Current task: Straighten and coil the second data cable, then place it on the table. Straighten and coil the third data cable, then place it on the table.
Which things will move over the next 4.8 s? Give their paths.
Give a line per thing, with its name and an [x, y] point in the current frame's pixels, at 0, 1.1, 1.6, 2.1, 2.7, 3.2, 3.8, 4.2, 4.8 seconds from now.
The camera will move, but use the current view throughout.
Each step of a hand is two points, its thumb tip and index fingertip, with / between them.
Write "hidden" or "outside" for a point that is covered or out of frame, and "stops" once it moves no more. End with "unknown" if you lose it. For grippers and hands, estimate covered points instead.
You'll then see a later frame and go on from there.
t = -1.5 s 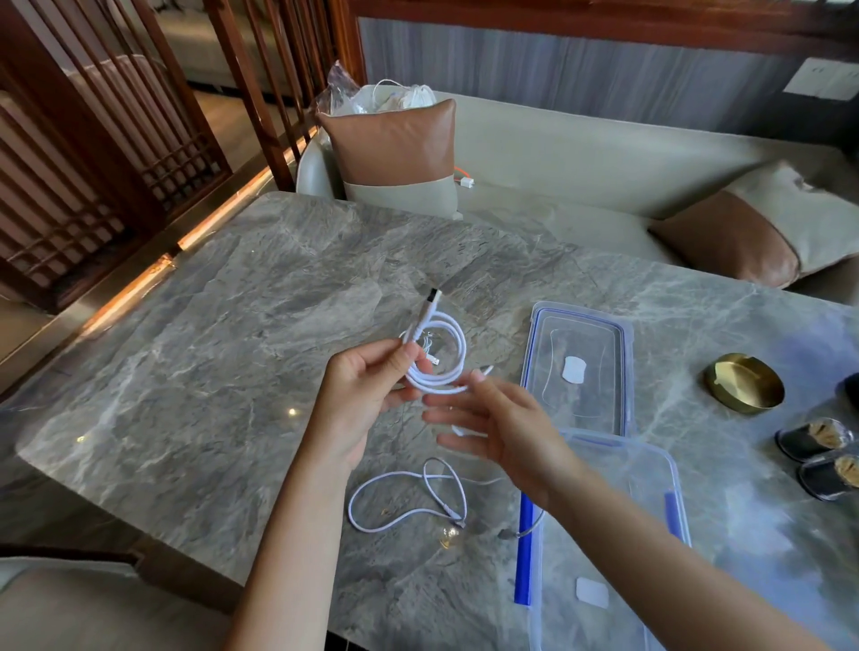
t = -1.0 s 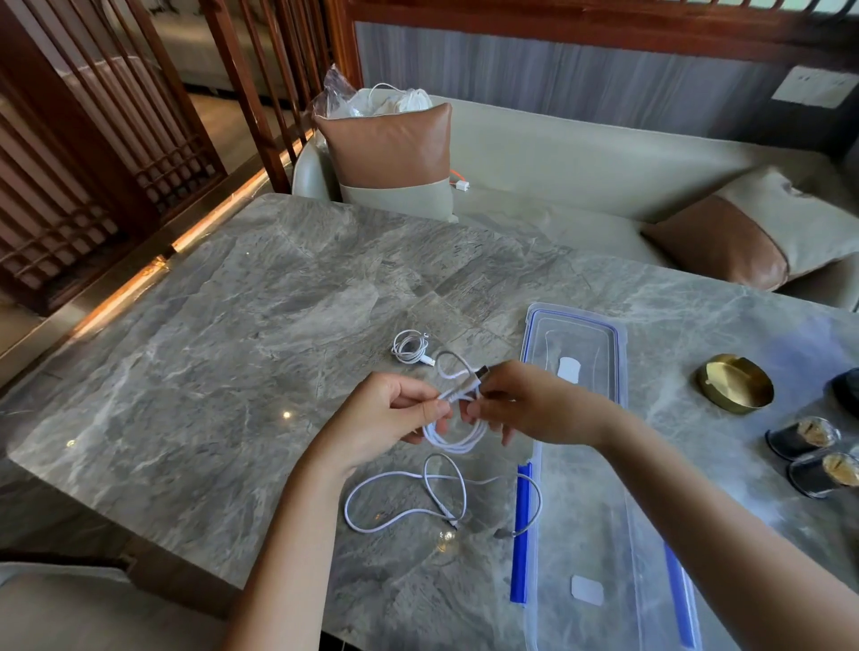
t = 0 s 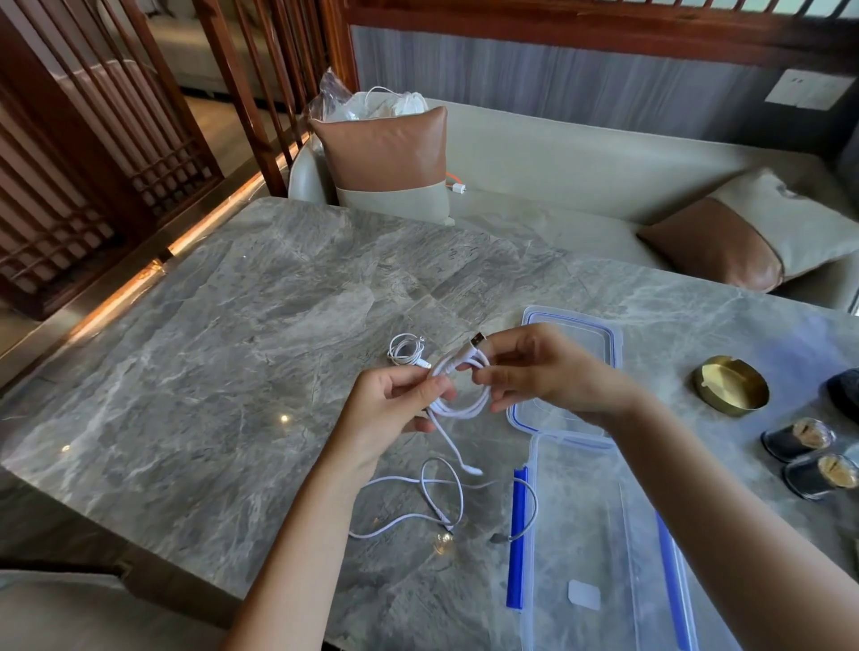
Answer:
white data cable, slim plugs: [459, 385] [459, 377] [455, 365] [470, 399] [455, 380] [466, 379] [462, 352] [464, 362] [455, 374]
left hand: [447, 378]/[455, 388] [442, 375]/[454, 387] [438, 362]/[447, 379] [454, 383]/[466, 393] [440, 379]/[450, 390] [453, 380]/[463, 382] [449, 366]/[451, 365] [452, 383]/[455, 397] [494, 462]/[500, 461]
right hand: [474, 378]/[459, 372] [497, 335]/[483, 328] [474, 383]/[492, 372] [467, 384]/[457, 394] [500, 364]/[486, 362] [476, 383]/[467, 383] [467, 361]/[472, 358] [477, 379]/[486, 370] [492, 446]/[527, 447]

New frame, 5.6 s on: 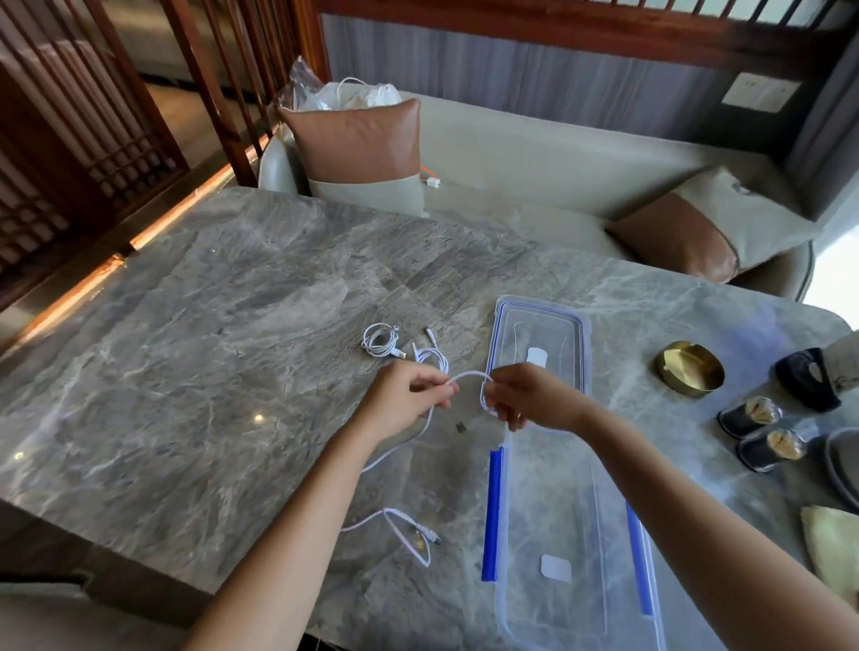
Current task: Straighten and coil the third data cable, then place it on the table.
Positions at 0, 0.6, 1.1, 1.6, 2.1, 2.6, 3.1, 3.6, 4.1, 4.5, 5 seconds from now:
white data cable, thick USB plug: [429, 419] [425, 392] [417, 372] [416, 372] [406, 400] [415, 420] [434, 441] [431, 395] [401, 377] [421, 366] [417, 420]
left hand: [455, 387]/[459, 395] [419, 374]/[433, 361] [407, 360]/[417, 355] [413, 355]/[420, 363] [385, 394]/[389, 404] [381, 387]/[399, 382] [409, 415]/[421, 415] [405, 396]/[431, 392] [388, 381]/[396, 369] [403, 369]/[414, 359] [395, 417]/[409, 408]
right hand: [487, 388]/[493, 408] [443, 349]/[431, 354] [428, 367]/[418, 363] [422, 387]/[408, 394] [423, 398]/[408, 403] [429, 418]/[416, 421] [441, 431]/[422, 416] [447, 392]/[458, 389] [435, 386]/[427, 426] [394, 458]/[386, 469] [442, 410]/[426, 397]

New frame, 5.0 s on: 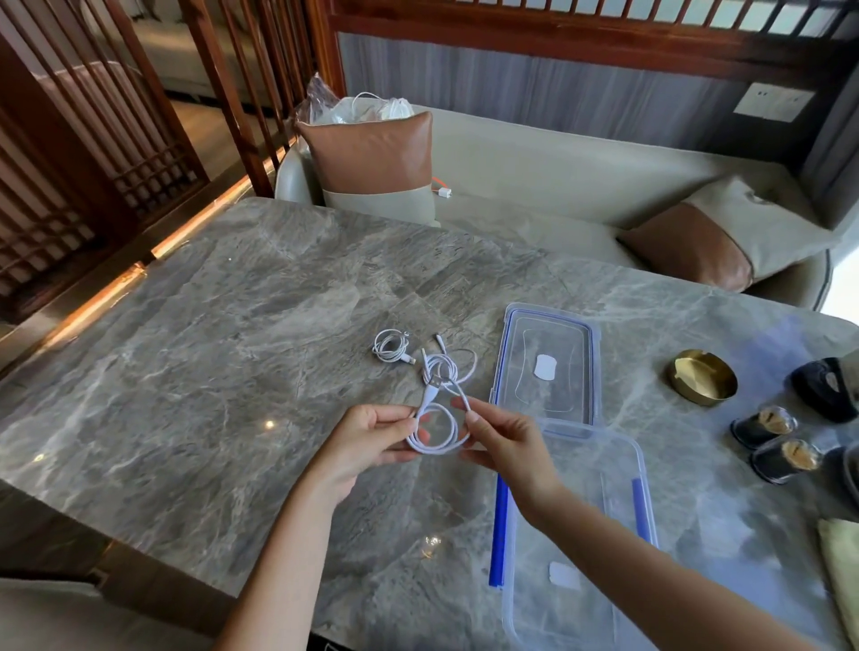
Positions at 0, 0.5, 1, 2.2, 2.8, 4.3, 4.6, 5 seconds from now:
white data cable, thick USB plug: [438, 427] [442, 438] [452, 433] [444, 390] [444, 449] [446, 373] [418, 357] [440, 369]
left hand: [416, 422]/[431, 414] [429, 423]/[438, 410] [438, 421]/[430, 423] [431, 384]/[441, 399] [438, 443]/[436, 457] [434, 375]/[449, 394] [409, 362]/[422, 378] [432, 373]/[435, 396]
right hand: [463, 417]/[447, 403] [456, 428]/[441, 421] [465, 429]/[450, 418] [469, 398]/[439, 409] [467, 405]/[456, 436] [473, 362]/[458, 370] [465, 400]/[451, 408] [467, 400]/[465, 401]

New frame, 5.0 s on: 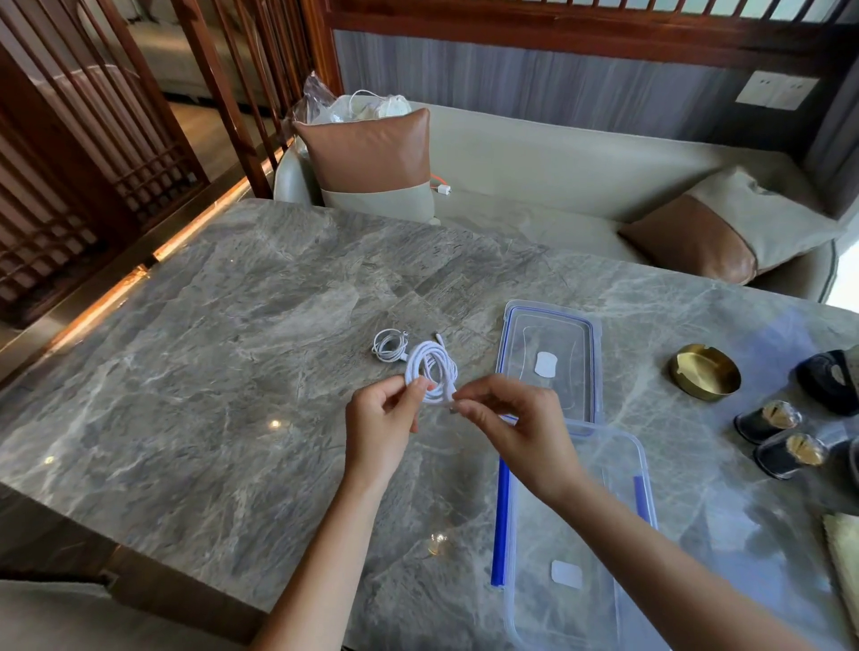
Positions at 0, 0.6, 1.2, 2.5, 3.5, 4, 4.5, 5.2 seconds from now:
white data cable, thick USB plug: [429, 372] [471, 414] [459, 398] [421, 410] [403, 411] [389, 410] [385, 413] [349, 378]
left hand: [423, 375]/[427, 398] [457, 415]/[469, 435] [444, 397]/[447, 410] [415, 406]/[428, 409] [396, 415]/[407, 406] [379, 418]/[391, 410] [376, 415]/[385, 407] [336, 380]/[341, 375]
right hand: [457, 403]/[455, 403] [462, 409]/[459, 394] [485, 377]/[451, 388] [433, 410]/[432, 406] [412, 404]/[407, 410] [398, 411]/[395, 412] [393, 410]/[389, 416] [430, 376]/[422, 376]

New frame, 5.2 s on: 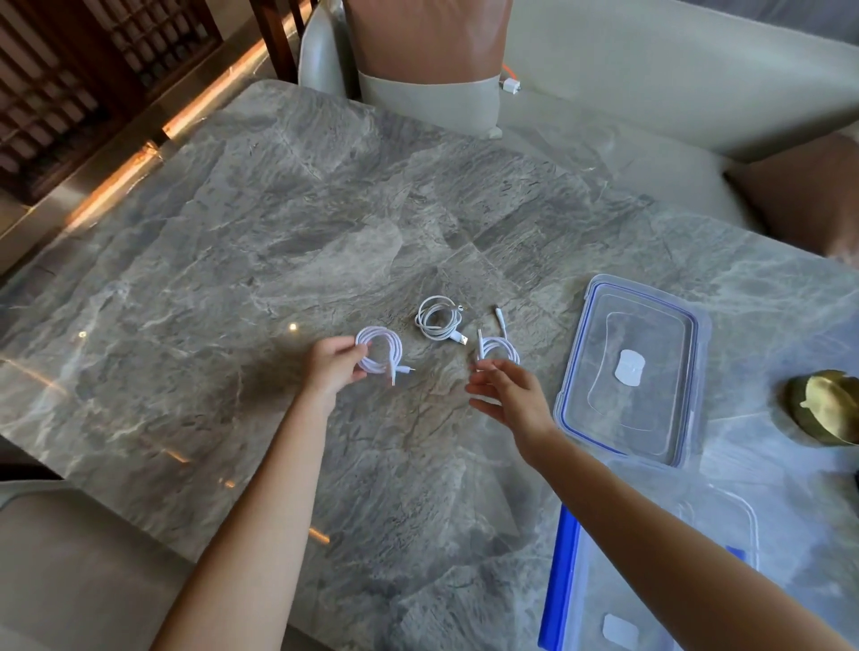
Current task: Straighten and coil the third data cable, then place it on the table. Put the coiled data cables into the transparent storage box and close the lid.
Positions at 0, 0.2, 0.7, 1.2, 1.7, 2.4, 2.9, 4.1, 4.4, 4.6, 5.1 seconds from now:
white coiled data cable: [439, 318] [439, 318] [439, 318] [423, 316] [440, 336] [517, 402] [594, 498] [581, 488] [600, 505] [602, 487] [582, 488]
white data cable, slim plugs: [498, 353] [498, 353] [498, 353] [478, 356] [493, 351] [673, 503] [645, 499] [652, 484] [658, 488] [658, 486] [643, 498]
white data cable, thick USB plug: [380, 350] [363, 326] [370, 319] stops
left hand: [364, 349]/[370, 343] [345, 320]/[345, 314] [353, 308]/[346, 303] [420, 307]/[416, 297] [432, 322]/[433, 316] [512, 392]/[505, 403] [612, 494]/[596, 480] [601, 461]/[620, 451] [640, 489]/[649, 483] [608, 490]/[602, 495] [629, 445]/[635, 446]
right hand: [483, 368]/[473, 368] [498, 353]/[488, 353] [523, 346]/[519, 335] [491, 354]/[503, 351] [505, 354]/[507, 344] [692, 506]/[690, 497] [664, 506]/[665, 497] [653, 514]/[636, 514] [653, 512]/[631, 505] [651, 509]/[626, 498] [694, 463]/[674, 460]

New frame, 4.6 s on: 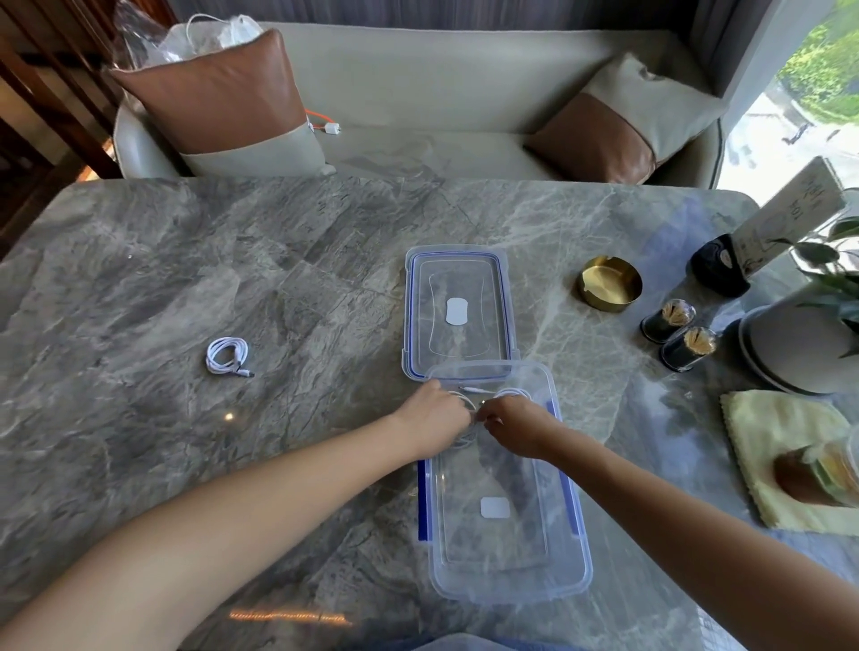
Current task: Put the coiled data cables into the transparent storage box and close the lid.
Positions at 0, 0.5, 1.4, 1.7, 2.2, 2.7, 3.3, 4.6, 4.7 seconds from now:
white data cable, thick USB plug: [227, 356] [227, 356] [221, 358] [247, 365] [408, 374] [477, 460] [488, 472] stops
clear box lid with blue seal: [458, 311] [458, 311] [458, 311] [458, 311] [458, 311] [458, 311] [458, 311] [482, 416] [488, 428]
left hand: [448, 414]/[450, 422] [433, 368]/[441, 368] [209, 361]/[208, 357] [236, 365]/[236, 360] [394, 378]/[392, 369] [455, 427]/[453, 422] [477, 415]/[472, 416] [419, 375]/[401, 348] [422, 391]/[406, 361]
right hand: [491, 416]/[478, 418] [485, 361]/[473, 366] [225, 354]/[229, 363] [248, 354]/[249, 360] [420, 371]/[421, 380] [494, 446]/[484, 439] [512, 397]/[509, 402] [518, 368]/[532, 328] [522, 377]/[538, 334]

